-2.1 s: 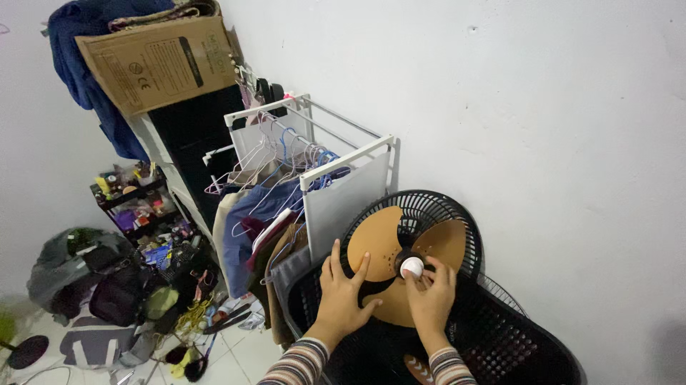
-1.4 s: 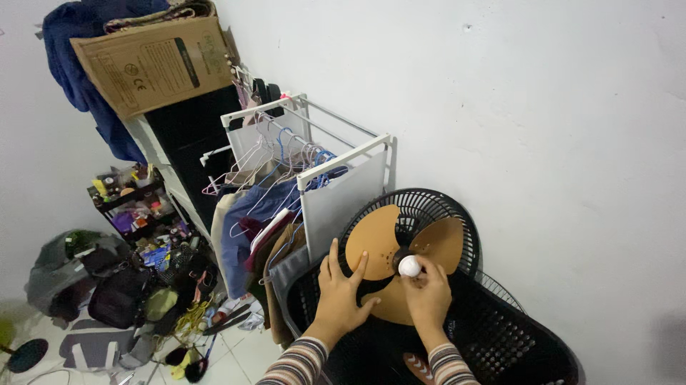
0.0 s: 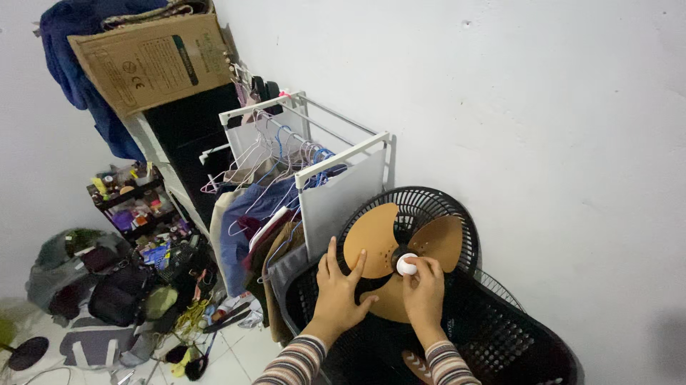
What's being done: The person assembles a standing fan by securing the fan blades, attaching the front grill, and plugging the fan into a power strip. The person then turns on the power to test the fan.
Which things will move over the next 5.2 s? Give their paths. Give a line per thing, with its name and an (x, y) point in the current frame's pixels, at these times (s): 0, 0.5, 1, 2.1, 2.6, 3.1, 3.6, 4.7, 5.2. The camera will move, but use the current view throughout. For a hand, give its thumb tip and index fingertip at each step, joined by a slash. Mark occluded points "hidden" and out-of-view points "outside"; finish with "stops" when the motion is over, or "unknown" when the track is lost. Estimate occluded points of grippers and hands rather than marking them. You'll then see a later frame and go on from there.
right hand: (405, 272)/(407, 260) (406, 265)/(416, 262) (412, 266)/(428, 263) (405, 269)/(416, 258) (406, 264)/(420, 265) (406, 273)/(414, 260) (409, 264)/(421, 262) (408, 271)/(414, 257) (407, 271)/(415, 258)

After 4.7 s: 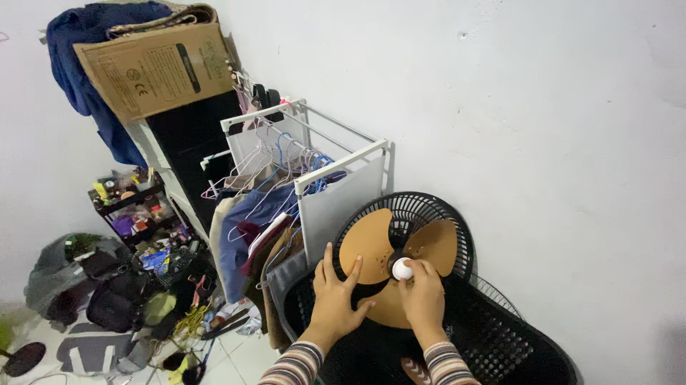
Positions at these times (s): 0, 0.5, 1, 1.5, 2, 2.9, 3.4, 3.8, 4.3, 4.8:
left hand: (371, 305)/(360, 257) (371, 307)/(359, 259) (372, 306)/(361, 258) (373, 307)/(362, 258) (372, 307)/(360, 259) (370, 308)/(358, 260) (370, 307)/(358, 259) (369, 296)/(353, 255) (355, 242)/(339, 229) (361, 257)/(341, 232)
right hand: (401, 276)/(407, 262) (400, 277)/(407, 264) (403, 265)/(417, 272) (395, 283)/(404, 265) (400, 275)/(409, 265) (399, 277)/(409, 265) (398, 269)/(409, 267) (396, 269)/(412, 266) (398, 268)/(415, 272) (401, 274)/(416, 277)

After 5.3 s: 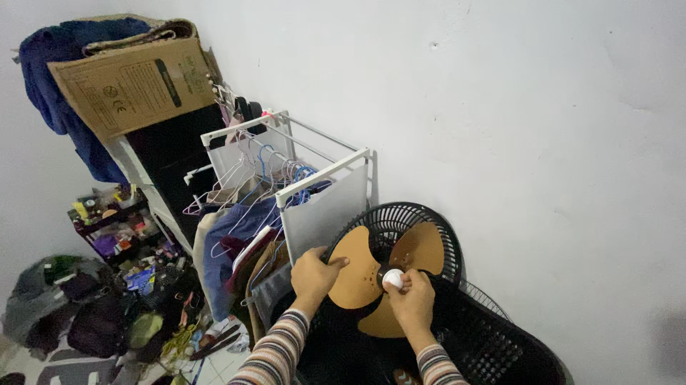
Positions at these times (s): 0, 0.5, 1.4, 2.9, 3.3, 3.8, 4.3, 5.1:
white blade cap: (393, 279) (388, 280) (395, 279) (398, 292) (382, 311) stops
orange fan blades: (390, 276) (385, 277) (393, 276) (401, 293) (395, 324) (395, 324) (395, 324) (370, 293)
black fan body with rear guard: (392, 268) (388, 269) (392, 270) (394, 278) (390, 296) (382, 295) (372, 281) (375, 278)
left hand: (347, 259)/(325, 250) (344, 261)/(328, 252) (347, 268)/(333, 252) (346, 282)/(326, 253) (344, 271)/(330, 257) (327, 263)/(316, 261) (306, 256)/(303, 248) (307, 258)/(305, 247)
right hand: (385, 283)/(402, 282) (386, 289)/(387, 276) (386, 287)/(403, 285) (397, 291)/(410, 274) (434, 266)/(438, 245) (415, 279)/(415, 247) (422, 300)/(431, 261) (397, 302)/(402, 270)

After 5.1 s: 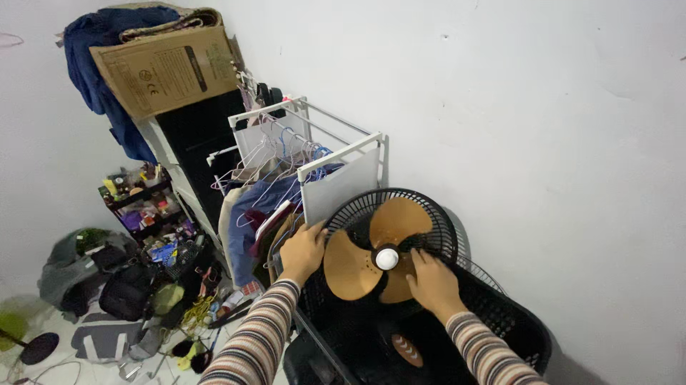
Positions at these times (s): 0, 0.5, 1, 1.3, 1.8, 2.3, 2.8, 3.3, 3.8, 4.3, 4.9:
orange fan blades: (386, 256) (387, 259) (385, 255) (387, 260) (382, 270) stops
black fan body with rear guard: (388, 252) (390, 255) (387, 252) (390, 256) (400, 258) (399, 265) (393, 271) (392, 271) (393, 276) (388, 270) (401, 268)
left hand: (325, 232)/(323, 222) (327, 233)/(324, 223) (325, 233)/(322, 224) (330, 233)/(329, 223) (336, 231)/(335, 220) (337, 231)/(338, 218) (331, 234)/(338, 220) (330, 239)/(337, 223) (326, 247)/(333, 230) (414, 290)/(421, 260) (470, 304)/(484, 272)
right hand: (409, 276)/(414, 247) (416, 250)/(421, 230) (408, 240)/(424, 231) (392, 249)/(396, 221) (451, 259)/(457, 247) (456, 247)/(459, 231) (451, 261)/(456, 260) (448, 263)/(458, 268) (447, 294)/(462, 269) (470, 287)/(477, 274) (489, 284)/(490, 283)

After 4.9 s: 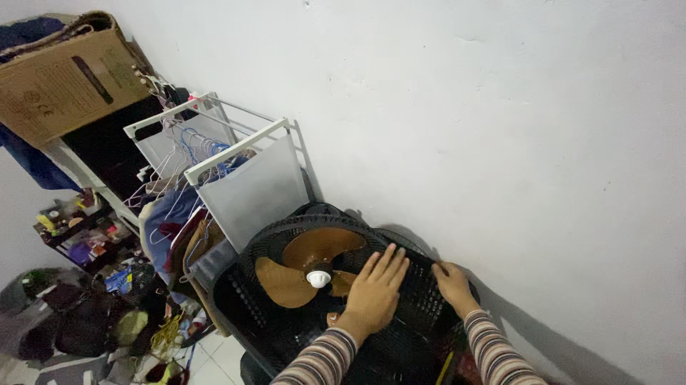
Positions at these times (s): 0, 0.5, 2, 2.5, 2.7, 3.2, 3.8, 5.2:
black fan body with rear guard: (319, 267) (320, 267) (295, 281) (302, 278) stops
black wire front grill: (404, 245) (412, 250) (458, 331) (423, 324) (391, 302) (263, 339) outside (257, 361)
left hand: (396, 293)/(405, 258) (389, 293)/(399, 259) (405, 314)/(381, 255) (373, 268)/(331, 240) (318, 242)/(303, 249) (241, 259)/(238, 288) (231, 286)/(231, 288) (254, 290)/(251, 269)
right hand: (434, 265)/(439, 263) (435, 263)/(429, 271) (611, 290)/(594, 296) (591, 332)/(582, 339) (535, 323)/(527, 326) (442, 312)/(426, 312) (363, 323)/(413, 300) (391, 307)/(411, 310)

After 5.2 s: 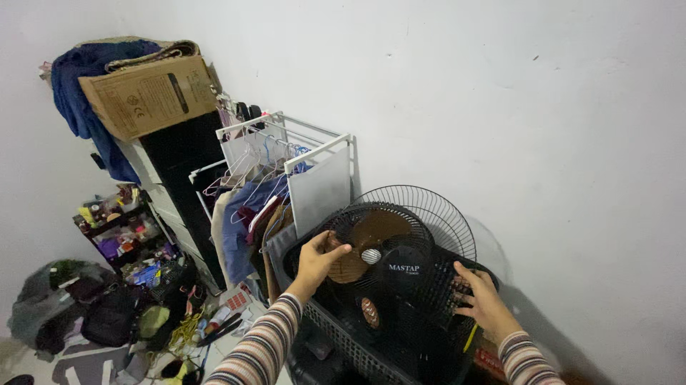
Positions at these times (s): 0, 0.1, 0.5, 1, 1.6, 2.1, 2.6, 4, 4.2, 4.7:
black fan body with rear guard: (374, 249) (374, 249) (374, 249) (374, 249) (368, 243) (368, 239) (369, 238) (379, 241) (377, 238) (370, 232)
black wire front grill: (404, 261) (406, 263) (413, 272) (389, 288) (386, 296) (384, 297) (383, 294) (409, 290) (409, 282) (392, 254)
left hand: (348, 247)/(338, 235) (350, 250)/(340, 234) (356, 258)/(351, 246) (308, 268)/(301, 267) (311, 241)/(306, 233) (309, 241)/(310, 235) (308, 240)/(306, 240) (318, 235)/(318, 240) (318, 235)/(321, 242) (313, 238)/(319, 244)
right hand: (456, 262)/(462, 273) (458, 264)/(460, 272) (496, 257)/(482, 275) (465, 268)/(455, 272) (439, 256)/(429, 252) (429, 249)/(423, 250) (427, 244)/(441, 258) (449, 215)/(437, 239) (463, 214)/(462, 227) (454, 221)/(456, 248)

